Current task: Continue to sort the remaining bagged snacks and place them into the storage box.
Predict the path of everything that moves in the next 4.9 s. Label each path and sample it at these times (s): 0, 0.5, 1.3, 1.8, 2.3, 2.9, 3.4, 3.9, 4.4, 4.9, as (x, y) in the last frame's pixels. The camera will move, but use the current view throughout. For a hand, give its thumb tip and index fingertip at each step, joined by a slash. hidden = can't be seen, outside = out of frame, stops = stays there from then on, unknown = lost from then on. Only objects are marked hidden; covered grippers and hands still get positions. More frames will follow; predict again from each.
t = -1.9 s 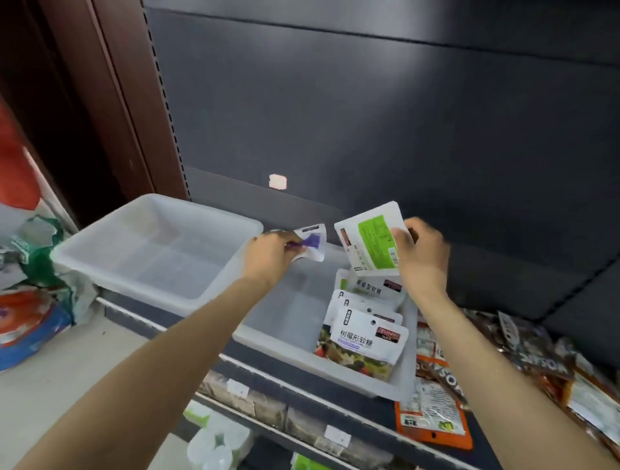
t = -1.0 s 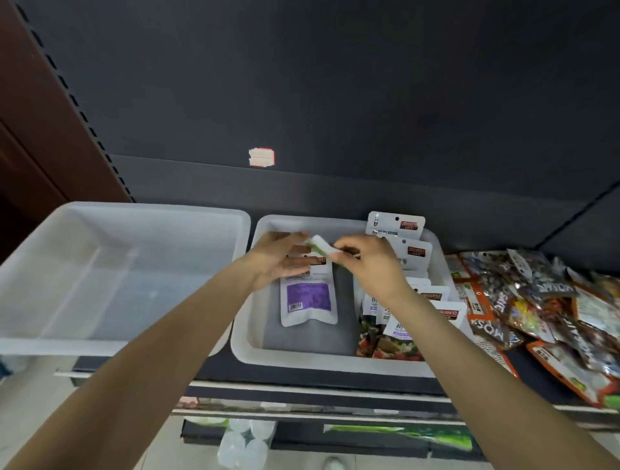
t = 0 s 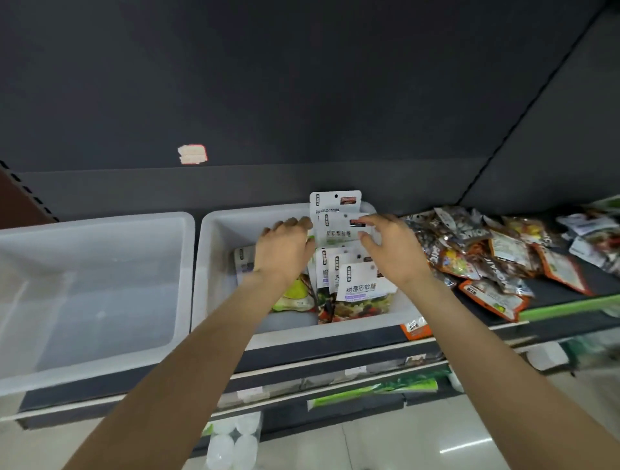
white and purple candy pouch: hidden hidden hidden hidden outside outside (478, 274) (281, 228) (259, 237) (270, 239)
white and yellow dried plum pouch: hidden outside outside outside outside outside (590, 242) (373, 197) (299, 201) (242, 242)
left hand: (308, 234)/(307, 218) (602, 256)/(590, 245) outside (613, 220)/(602, 210) outside outside (458, 279)/(450, 275) (259, 236)/(252, 231) (231, 232)/(228, 218) (214, 248)/(207, 218)
right hand: (362, 229)/(360, 214) outside/(610, 278) outside outside outside outside (559, 207)/(567, 210) (375, 175)/(382, 172) (324, 191)/(327, 187) (274, 224)/(272, 222)

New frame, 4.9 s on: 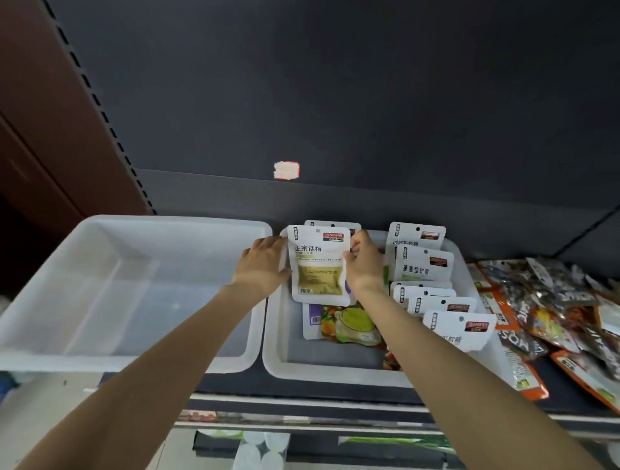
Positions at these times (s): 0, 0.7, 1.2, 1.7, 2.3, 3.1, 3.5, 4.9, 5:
left hand: (289, 264)/(286, 233) (345, 249)/(345, 231) outside outside outside outside outside outside outside
right hand: (351, 250)/(350, 248) (381, 253)/(378, 240) outside outside outside outside outside outside outside

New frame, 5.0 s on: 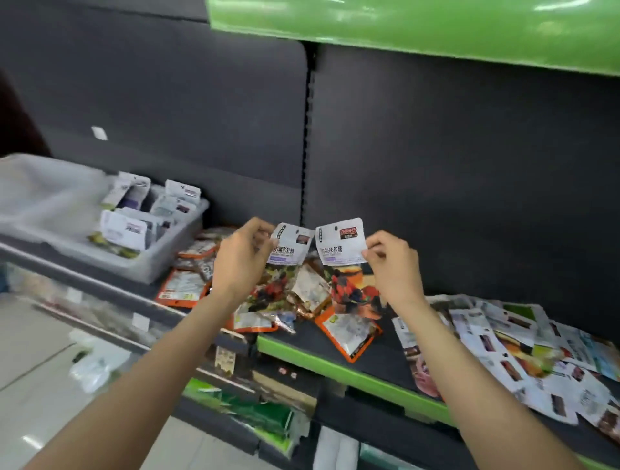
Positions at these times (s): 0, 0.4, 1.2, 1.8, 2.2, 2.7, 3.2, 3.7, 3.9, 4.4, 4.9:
berry gummy pouch with green picture: (278, 266) (101, 236) (108, 226) (115, 230) (119, 230) (114, 231) (92, 231) stops
berry gummy pouch with orange picture: (348, 268) (187, 235) (147, 185) (150, 191) (148, 187) (145, 208) (134, 208) stops
left hand: (276, 236)/(274, 234) (96, 204)/(95, 201) (98, 205)/(90, 201) (104, 209)/(114, 194) (105, 211)/(119, 201) (100, 213)/(114, 198) (87, 213)/(103, 196) (137, 212)/(152, 204) (209, 250)/(221, 243) (404, 340)/(410, 330) (433, 341)/(434, 313)
right hand: (366, 250)/(363, 252) (209, 217)/(201, 218) (161, 182)/(155, 182) (159, 196)/(157, 194) (154, 180)/(157, 177) (153, 200)/(153, 191) (134, 209)/(142, 195) (158, 234)/(178, 230) (239, 284)/(253, 281) (445, 378)/(452, 369) (490, 350)/(509, 333)

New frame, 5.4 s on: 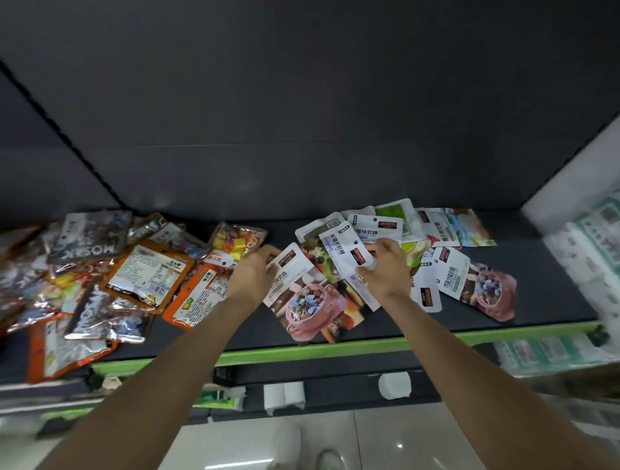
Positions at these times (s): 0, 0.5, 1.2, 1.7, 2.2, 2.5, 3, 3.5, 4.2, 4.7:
chocolate candy pouch with pink picture: (303, 294) (288, 277) (39, 328) outside outside outside outside outside outside outside
berry gummy pouch with green picture: (339, 251) (324, 240) (158, 280) outside outside outside outside outside outside outside
left hand: (272, 265)/(277, 253) (270, 244)/(278, 239) outside/(9, 273) outside outside outside outside outside outside outside
right hand: (358, 266)/(368, 248) (345, 222)/(342, 222) (154, 223)/(145, 233) outside outside outside outside outside outside outside

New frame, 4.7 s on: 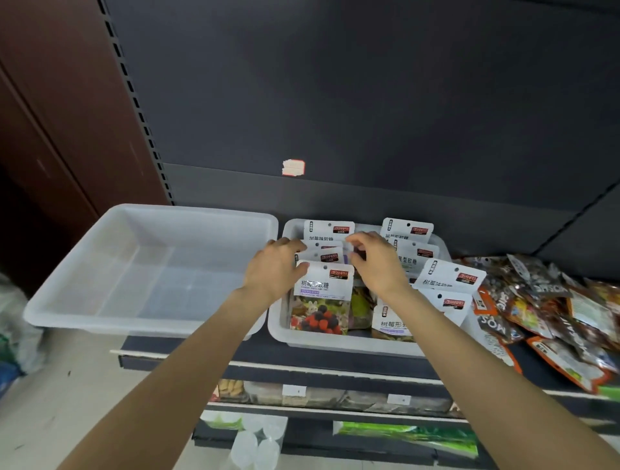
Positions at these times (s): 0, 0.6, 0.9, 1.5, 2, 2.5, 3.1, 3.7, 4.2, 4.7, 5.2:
berry gummy pouch with orange picture: hidden outside outside outside outside outside outside outside outside (551, 298) (393, 231)
berry gummy pouch with orange picture: outside outside outside outside outside outside outside outside outside (617, 277) (465, 221)
left hand: (305, 258)/(305, 241) (603, 301)/(594, 287) outside outside outside outside outside outside outside (561, 250)/(556, 255) (366, 189)/(383, 189)
right hand: (350, 249)/(346, 235) outside/(615, 312) outside outside outside outside outside outside outside (610, 239)/(598, 241) (465, 181)/(456, 183)

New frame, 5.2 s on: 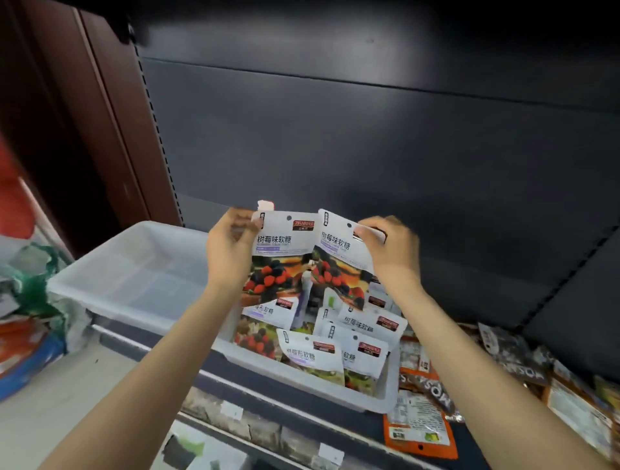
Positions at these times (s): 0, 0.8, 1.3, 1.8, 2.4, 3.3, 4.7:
berry gummy pouch with orange picture: (279, 257) (253, 329) hidden hidden hidden hidden hidden
berry gummy pouch with orange picture: (342, 258) (244, 275) (247, 313) (251, 305) hidden hidden hidden
left hand: (257, 219)/(260, 219) (241, 279)/(250, 280) (239, 284)/(248, 276) (344, 289)/(354, 285) outside outside outside
right hand: (360, 226)/(355, 228) (278, 252)/(277, 253) (279, 288)/(278, 283) (391, 328)/(394, 323) outside outside outside

